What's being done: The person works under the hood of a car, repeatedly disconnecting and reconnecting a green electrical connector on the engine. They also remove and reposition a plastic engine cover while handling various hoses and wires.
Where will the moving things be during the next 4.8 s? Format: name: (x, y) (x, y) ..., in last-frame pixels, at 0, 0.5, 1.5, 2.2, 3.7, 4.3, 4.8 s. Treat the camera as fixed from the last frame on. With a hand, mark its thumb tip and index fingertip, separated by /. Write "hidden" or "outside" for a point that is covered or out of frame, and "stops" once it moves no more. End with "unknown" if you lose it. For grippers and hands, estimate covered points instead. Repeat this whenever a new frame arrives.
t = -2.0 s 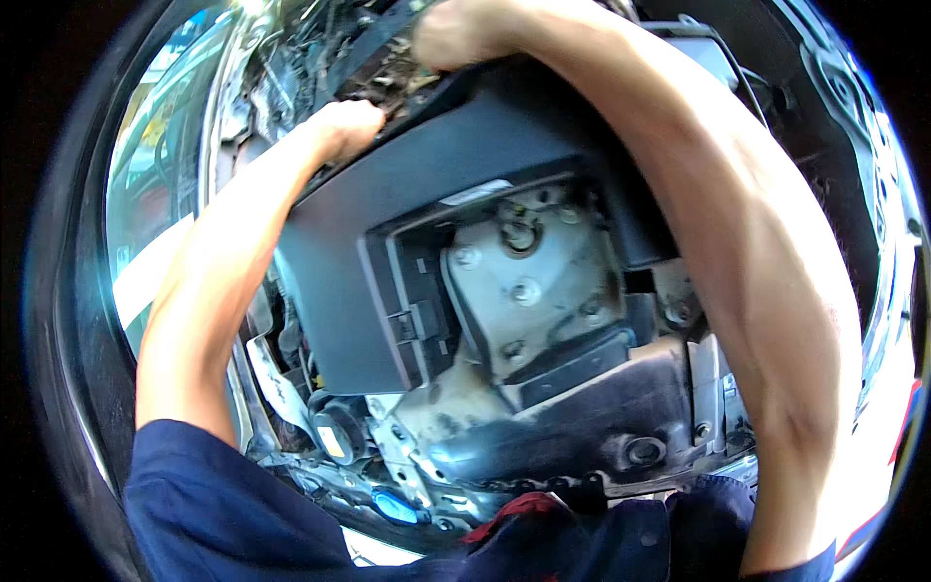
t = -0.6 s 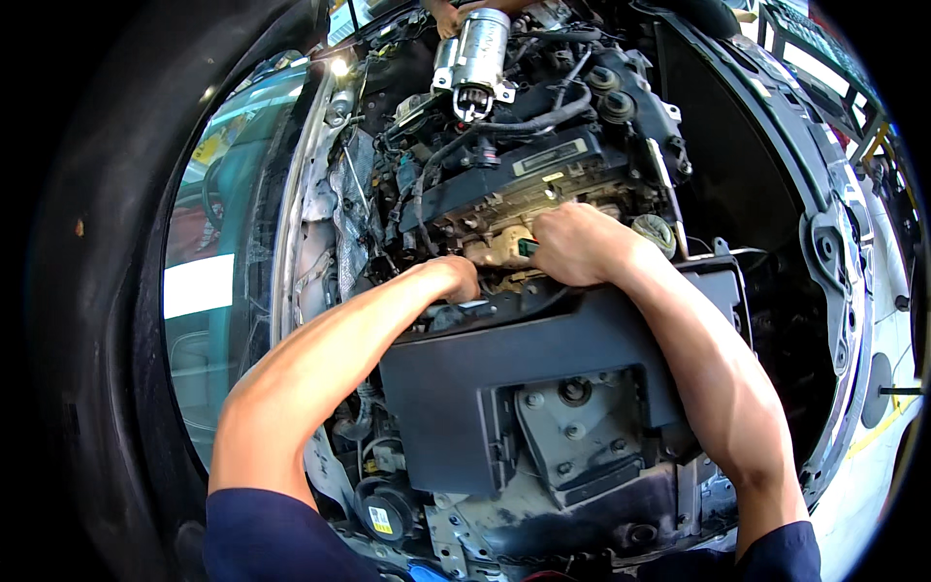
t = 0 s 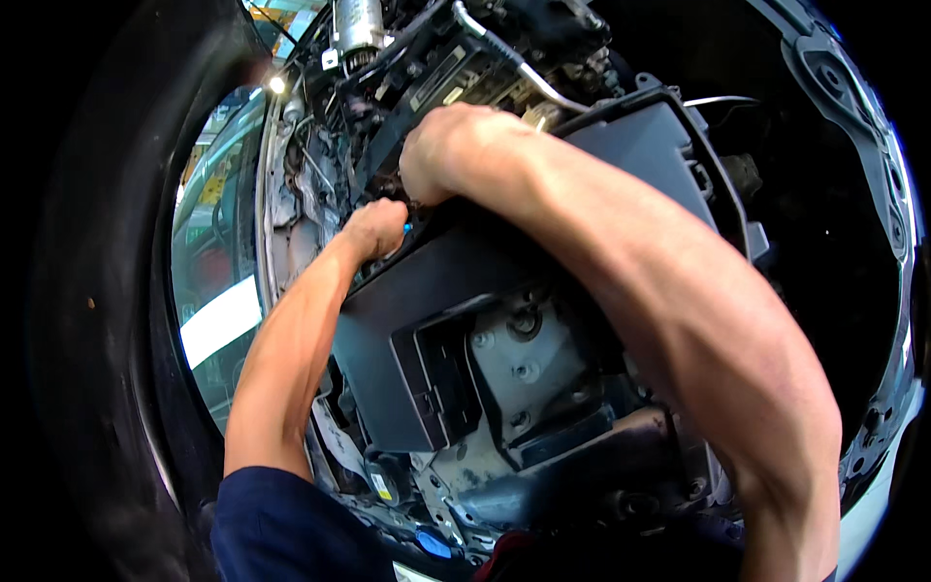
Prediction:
slim flashlight with green ends: hidden hidden (481, 231) (413, 236) (341, 246) (312, 272) (348, 423)
blue-handled ratchet wrench: (407, 228) (407, 222) hidden hidden (433, 249) hidden hidden
left hand: (390, 238)/(393, 237) (388, 236)/(386, 227) (409, 226)/(418, 232) (402, 211)/(419, 230) (344, 242)/(362, 239) (312, 269)/(328, 267) (347, 431)/(356, 417)
right hand: (435, 197)/(431, 186) (436, 182)/(449, 177) (496, 226)/(503, 217) (421, 244)/(431, 237) (450, 242)/(440, 229) (432, 228)/(426, 228) (410, 199)/(407, 193)

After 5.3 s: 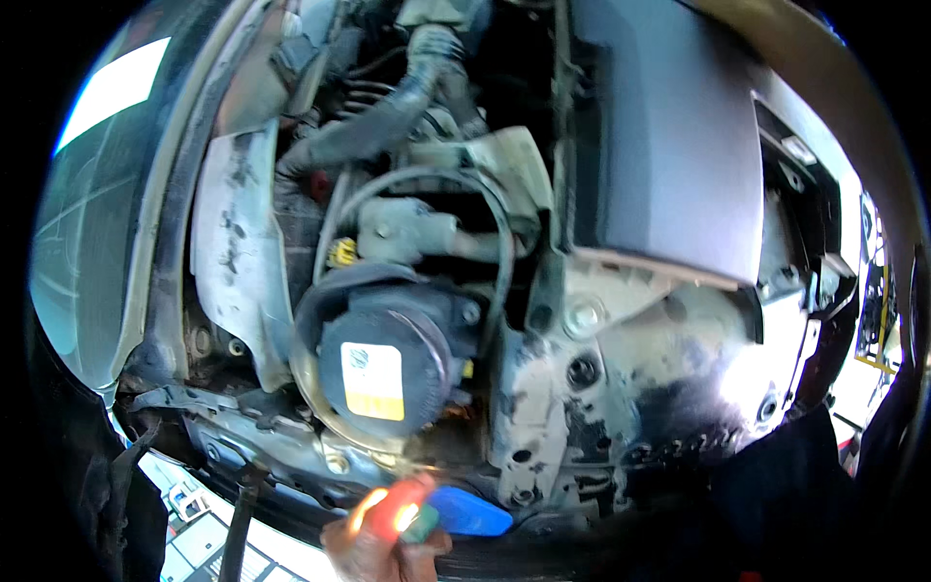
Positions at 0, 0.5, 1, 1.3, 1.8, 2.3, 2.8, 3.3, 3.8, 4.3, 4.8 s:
slim flashlight with green ends: (416, 530) (354, 522) (293, 508) (313, 487) (632, 245) (391, 224) (243, 231) (490, 74) outside outside outside
left hand: (416, 507)/(400, 478) (443, 529)/(438, 503) (286, 522)/(296, 481) (320, 502)/(320, 445) (603, 273)/(603, 233) (303, 345)/(370, 349) (235, 229)/(304, 218) (426, 38)/(471, 108) outside outside outside
right hand: (567, 2)/outside (568, 2)/outside outside (577, 17)/(570, 1) (555, 16)/(572, 17) (564, 16)/(574, 9) (576, 12)/(586, 6) (554, 28)/(578, 29) (548, 32)/(570, 32) (559, 41)/(579, 33) (610, 70)/(605, 61)

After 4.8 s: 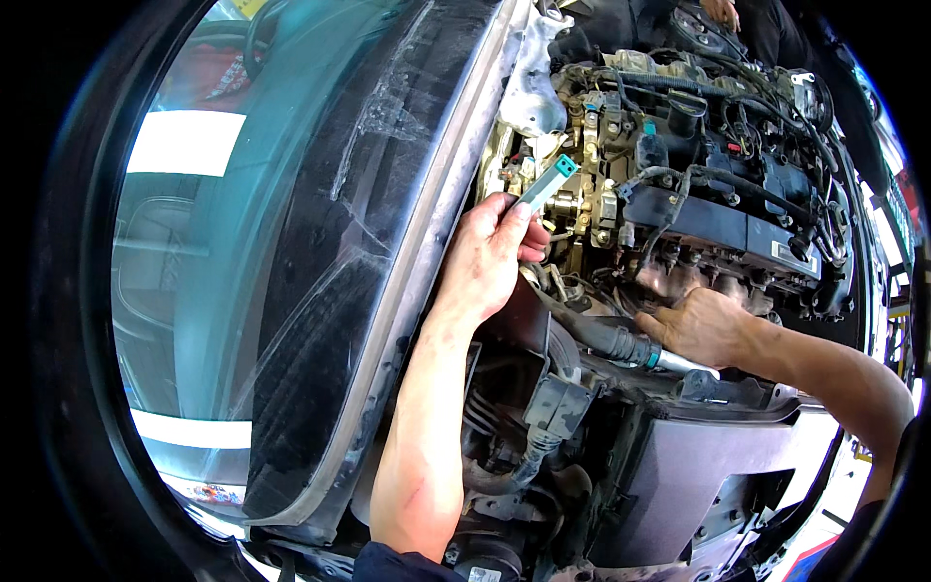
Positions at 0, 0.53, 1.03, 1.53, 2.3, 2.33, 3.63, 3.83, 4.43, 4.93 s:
slim flashlight with green ends: (540, 191) (549, 192) (548, 201) (566, 204) (570, 178) (564, 179) (566, 174) (556, 177) (563, 189) (550, 193)
blue-handled ratchet wrench: hidden (661, 340) hidden hidden hidden hidden hidden hidden (672, 321) hidden
left hand: (527, 203)/(539, 216) (529, 205)/(540, 226) (530, 212)/(535, 230) (547, 211)/(531, 232) (546, 185)/(538, 199) (547, 182)/(541, 196) (548, 183)/(540, 200) (536, 189)/(532, 205) (546, 199)/(541, 220) (531, 205)/(528, 230)
right hand: (668, 337)/(668, 320) (699, 361)/(699, 347) (637, 319)/(650, 305) (624, 281)/(623, 263) (619, 247)/(613, 237) (619, 245)/(614, 235) (609, 241)/(601, 238) (598, 254)/(598, 249) (688, 333)/(664, 327) (646, 325)/(640, 310)

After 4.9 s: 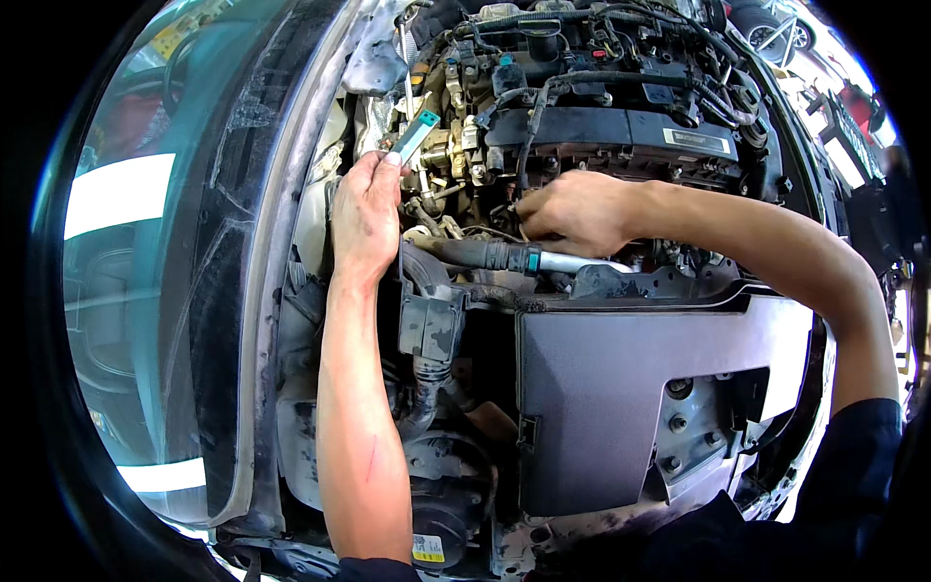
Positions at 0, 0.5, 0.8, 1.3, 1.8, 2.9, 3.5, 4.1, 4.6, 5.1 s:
slim flashlight with green ends: (410, 140) (409, 128) (417, 120) (416, 124) (423, 141) (562, 172) (600, 217) (589, 239) (595, 274) hidden
blue-handled ratchet wrench: hidden hidden hidden hidden (511, 213) (543, 215) (531, 215) (532, 213) hidden hidden
left hand: (390, 153)/(402, 180) (392, 140)/(401, 162) (399, 131)/(409, 152) (398, 139)/(407, 159) (403, 155)/(409, 174) (528, 202)/(535, 190) (535, 227)/(524, 205) (536, 228)/(527, 199) (557, 255)/(516, 248) (534, 228)/(512, 229)
right hand: (546, 246)/(539, 235) (518, 193)/(488, 187) (512, 170)/(465, 174) (502, 167)/(462, 179) (514, 240)/(504, 208) (558, 179)/(530, 170) (615, 233)/(601, 207) (597, 245)/(594, 254) (610, 285)/(601, 277) (628, 267)/(630, 267)

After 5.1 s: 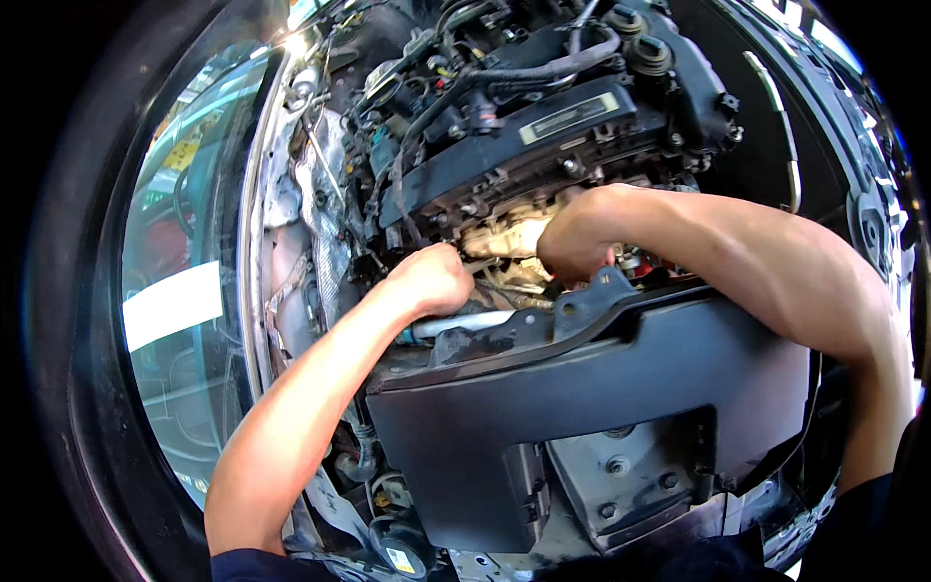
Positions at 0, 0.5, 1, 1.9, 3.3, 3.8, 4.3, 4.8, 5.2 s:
slim flashlight with green ends: hidden hidden hidden hidden hidden hidden hidden (591, 566) (568, 519)
left hand: (459, 280)/(449, 282) (455, 269)/(449, 274) (479, 249)/(476, 241) (458, 275)/(456, 256) (432, 276)/(422, 271) (478, 215)/(480, 208) (461, 216)/(462, 207) (451, 246)/(451, 233) (417, 259)/(416, 246)
right hand: (577, 284)/(587, 279) (584, 274)/(592, 268) (583, 312)/(590, 300) (586, 312)/(606, 306) (523, 199)/(517, 193) outside (621, 569)/(637, 543) (611, 566)/(621, 544) (589, 534)/(589, 513)

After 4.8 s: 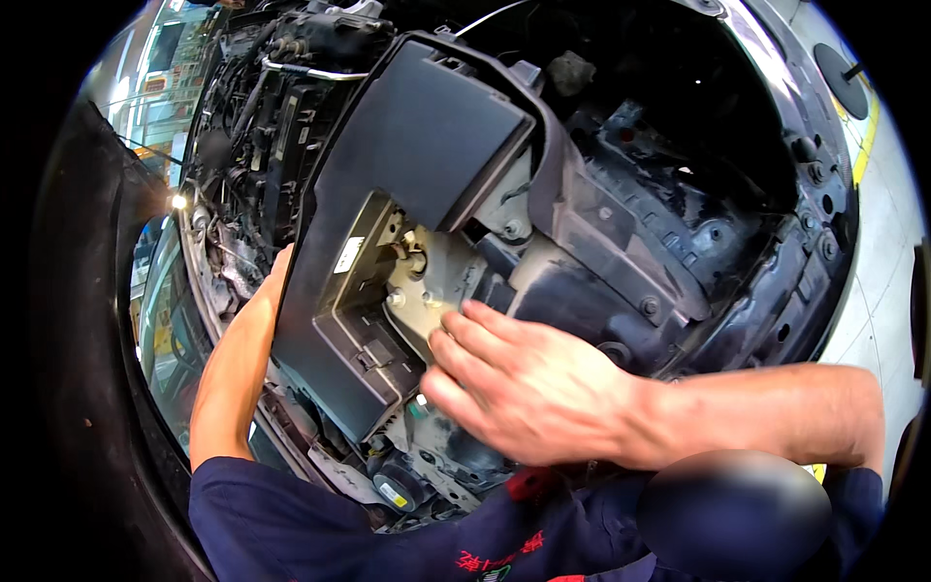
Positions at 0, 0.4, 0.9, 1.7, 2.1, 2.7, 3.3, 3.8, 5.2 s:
slim flashlight with green ends: (426, 400) (421, 373) (425, 383) (438, 341) (529, 316) (695, 78) (699, 59) (698, 77) (434, 101)
left hand: (317, 256)/(317, 249) (306, 279)/(305, 273) (302, 298)/(300, 291) unknown
right hand: (461, 397)/(456, 368) (459, 382)/(447, 361) (473, 385)/(452, 363) (466, 381)/(451, 343) (526, 349)/(547, 306) (683, 78)/(702, 100) (690, 52)/(711, 85) (687, 72)/(709, 102) (432, 132)/(431, 109)

